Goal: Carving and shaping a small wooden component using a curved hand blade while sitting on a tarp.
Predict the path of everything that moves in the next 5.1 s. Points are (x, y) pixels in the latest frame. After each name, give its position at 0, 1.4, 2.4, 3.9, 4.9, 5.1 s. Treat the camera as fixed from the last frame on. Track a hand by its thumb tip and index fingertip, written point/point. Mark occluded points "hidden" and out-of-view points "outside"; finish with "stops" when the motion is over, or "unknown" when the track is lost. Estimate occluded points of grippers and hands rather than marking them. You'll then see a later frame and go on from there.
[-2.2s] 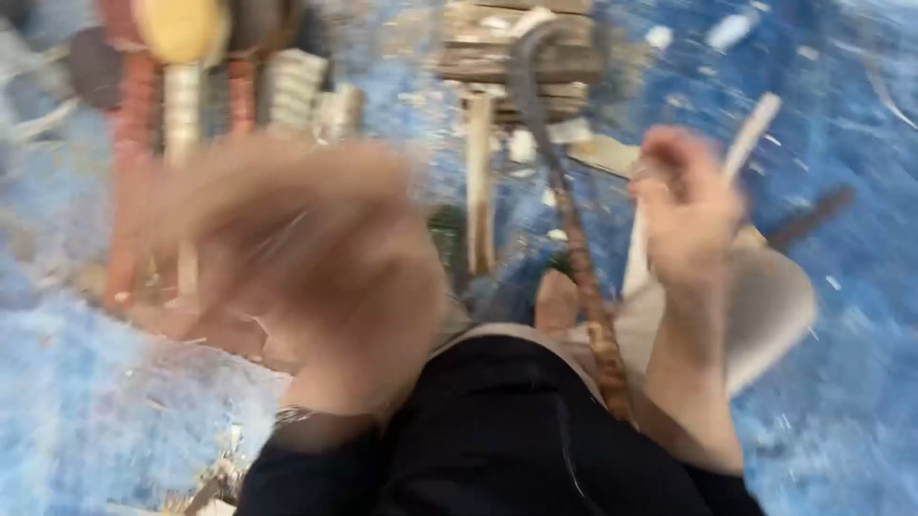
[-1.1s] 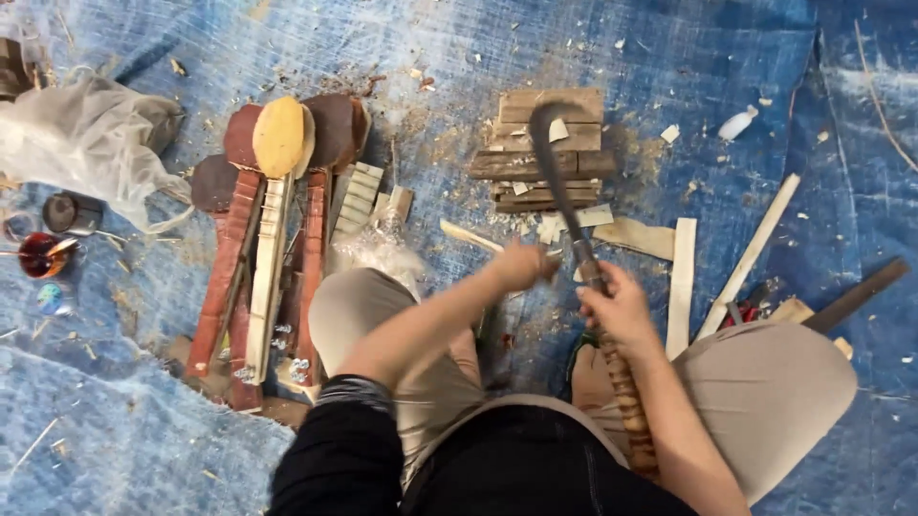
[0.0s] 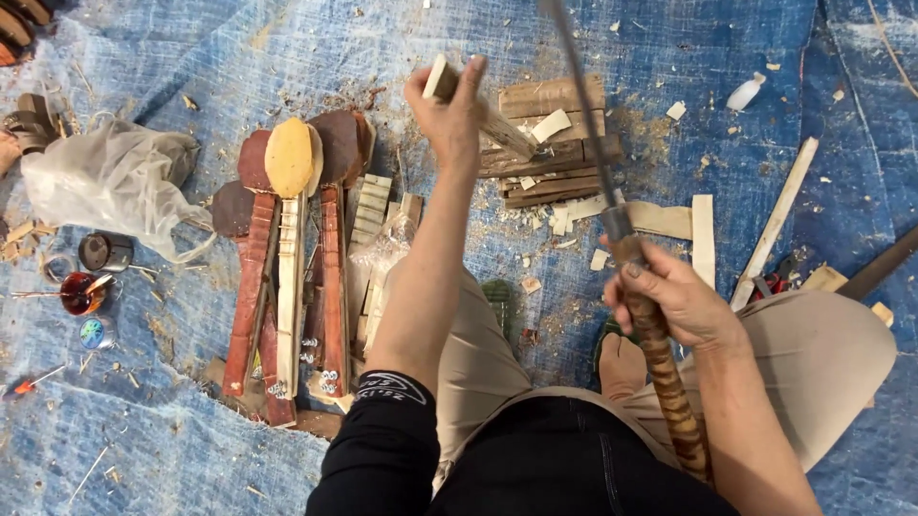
curved billhook blade with wooden handle: (620, 229) (585, 253) (553, 251) (558, 247) (557, 256) (563, 249)
pale flat wood piece: (485, 115) (509, 123) (500, 132) (497, 118) (501, 136) (496, 125)
left hand: (487, 69)/(447, 60) (493, 86)/(478, 48) (439, 91)/(433, 66) (456, 79)/(465, 63) stops
right hand: (622, 273)/(605, 243) (579, 297)/(579, 285) (545, 301)/(554, 287) (553, 299)/(556, 286) (550, 308)/(559, 300) (556, 299)/(562, 294)

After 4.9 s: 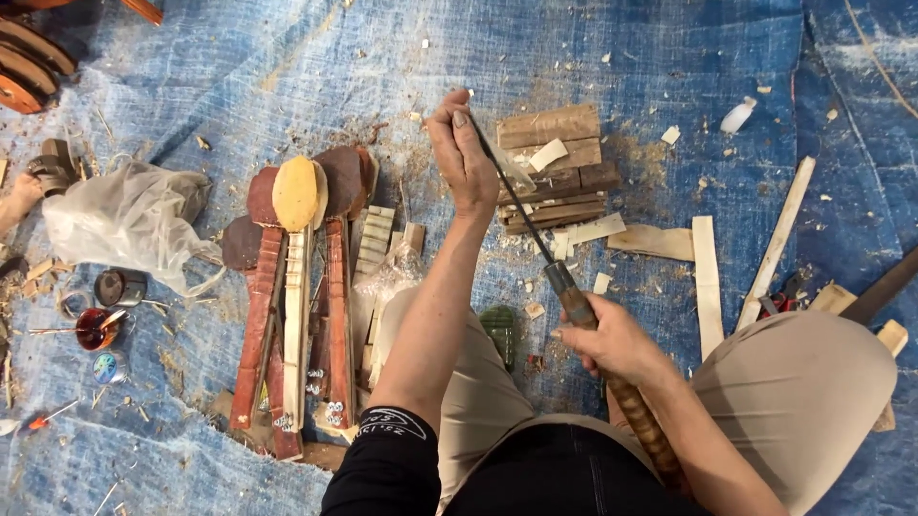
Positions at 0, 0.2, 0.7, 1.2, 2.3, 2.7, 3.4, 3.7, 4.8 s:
curved billhook blade with wooden handle: (561, 278) (567, 271) (571, 272) (561, 275) (568, 269) (561, 278) (567, 270) (570, 272) (580, 272)
pale flat wood piece: (501, 165) (495, 155) (491, 154) (502, 161) (497, 154) (504, 161) (485, 150) (491, 154) (497, 157)
right hand: (555, 329)/(565, 321) (561, 321)/(569, 316) (564, 320)/(575, 316) (555, 326)/(563, 318) (559, 326)/(570, 324) (560, 333)/(568, 327) (565, 321)/(571, 314) (561, 325)/(571, 321) (577, 315)/(583, 315)

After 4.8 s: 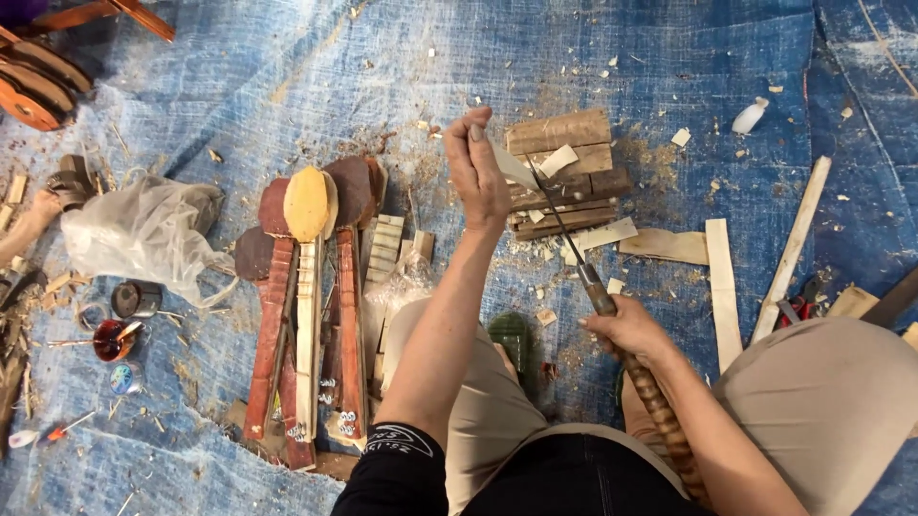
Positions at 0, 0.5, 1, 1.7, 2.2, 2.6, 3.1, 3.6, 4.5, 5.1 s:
curved billhook blade with wooden handle: (590, 278) (589, 281) (664, 281) (661, 307) (623, 300) (607, 335) (608, 349) (626, 347) (591, 331) (591, 332)
pale flat wood piece: (508, 163) (507, 161) (491, 150) (529, 200) (550, 250) (554, 268) (553, 270) (552, 255) (537, 251) (537, 250)
left hand: (471, 125)/(484, 115) (474, 128)/(485, 117) (512, 143)/(494, 118) (543, 188)/(541, 170) (555, 266)/(562, 248) (559, 282)/(568, 266) (567, 290)/(567, 255) (566, 271)/(557, 239) (556, 267)/(543, 235) (555, 268)/(544, 235)
right hand: (587, 322)/(593, 322) (581, 332)/(591, 328) (646, 331)/(643, 328) (673, 286)/(641, 312) (632, 232)/(590, 251) (573, 275)/(558, 256) (571, 287)/(563, 257) (577, 299)/(569, 264) (542, 272)/(533, 269) (542, 271)/(535, 273)

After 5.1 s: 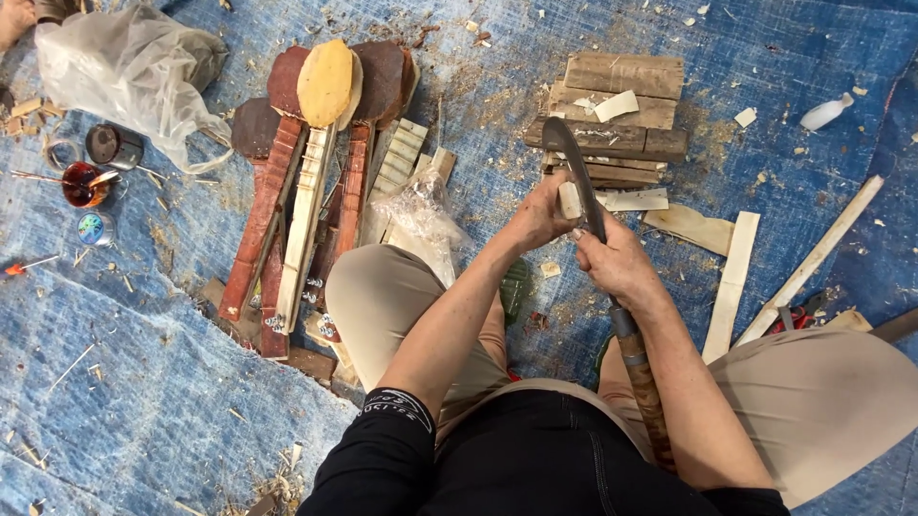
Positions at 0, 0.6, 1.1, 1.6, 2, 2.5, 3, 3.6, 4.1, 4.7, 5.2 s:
pale flat wood piece: (569, 201) (569, 198) (566, 201) (564, 200) (563, 200) (564, 208) (561, 204) (567, 201) (557, 202) stops
left hand: (584, 225)/(581, 187) (586, 220)/(580, 187) (583, 224)/(581, 190) (581, 224)/(580, 189) (580, 225)/(578, 190) (581, 226)/(579, 191) (573, 221)/(574, 193) (586, 219)/(580, 185) (573, 213)/(567, 189) (571, 217)/(561, 188) (562, 216)/(555, 200)
right hand: (580, 228)/(571, 229) (577, 229)/(566, 224) (576, 235)/(567, 210) (573, 237)/(559, 217) (572, 240)/(562, 220) (571, 239)/(567, 231) (576, 241)/(563, 230) (576, 241)/(568, 220) (577, 241)/(566, 228) (571, 242)/(565, 234) (568, 246)/(558, 234)

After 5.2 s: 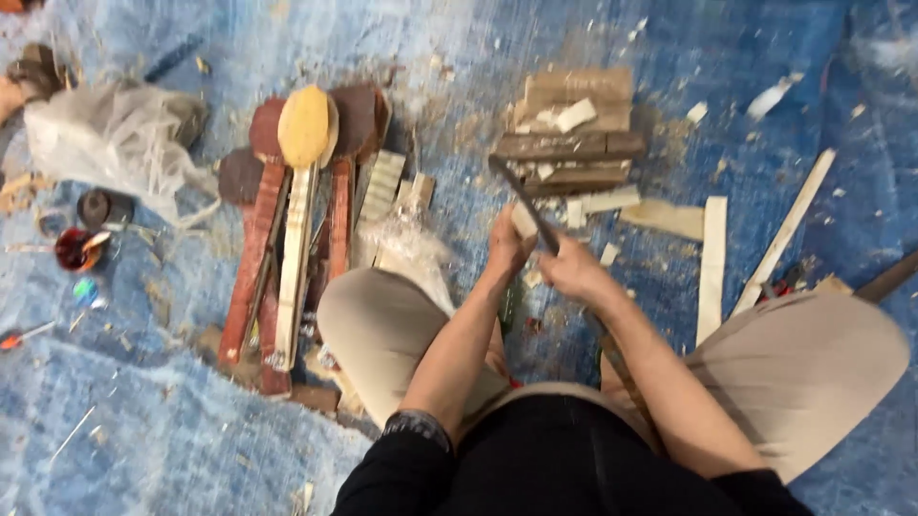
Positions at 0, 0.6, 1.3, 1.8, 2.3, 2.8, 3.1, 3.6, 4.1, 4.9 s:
curved billhook blade with wooden handle: (590, 312) (592, 309) (598, 315) (595, 312) (604, 317) (612, 319) (605, 307) (594, 313) (595, 282) (541, 288)
pale flat wood piece: (524, 221) (527, 217) (532, 228) (528, 225) (534, 223) (539, 209) (539, 221) (524, 209) (511, 159) (481, 195)
left hand: (536, 234)/(527, 220) (544, 239)/(530, 217) (545, 243)/(527, 224) (541, 232)/(525, 209) (538, 232)/(521, 207) (533, 223)/(518, 192) (540, 255)/(509, 217) (541, 224)/(514, 197) (470, 209)/(467, 185) (387, 142)/(377, 128)
right hand: (541, 261)/(531, 251) (545, 264)/(540, 243) (550, 261)/(549, 275) (547, 259)/(540, 256) (548, 259)/(546, 265) (556, 248)/(552, 245) (556, 244)/(564, 266) (571, 311)/(583, 274) (566, 283)/(581, 236) (528, 292)/(532, 250)

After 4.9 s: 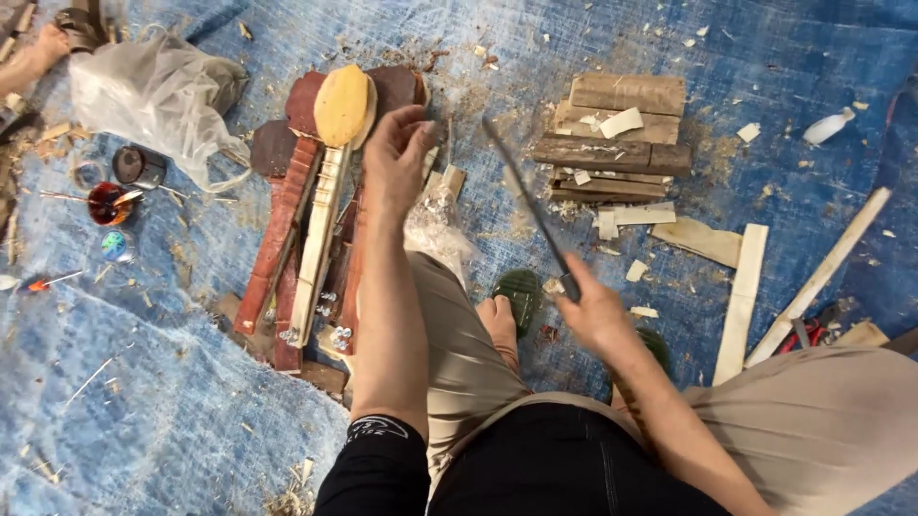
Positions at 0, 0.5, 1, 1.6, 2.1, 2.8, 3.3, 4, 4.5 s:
curved billhook blade with wooden handle: (571, 290) (598, 291) (583, 285) (593, 272) (590, 266) (588, 270) (597, 271) (596, 267) (595, 262)
pale flat wood piece: (519, 186) (523, 153) (514, 177) (528, 182) (532, 172) (532, 176) (531, 152) (536, 165) (536, 174)
left hand: (430, 122)/(421, 106) (415, 113)/(406, 101) (427, 116)/(417, 106) (444, 123)/(432, 108) (450, 125)/(439, 108) (450, 125)/(438, 109) (448, 125)/(438, 110) (454, 124)/(443, 110) (459, 135)/(450, 121)
right hand: (557, 291)/(565, 249) (569, 293)/(578, 247) (558, 295)/(567, 251) (574, 283)/(586, 245) (570, 273)/(586, 235) (567, 280)/(589, 241) (570, 282)/(583, 240) (576, 282)/(588, 270) (578, 280)/(588, 274)

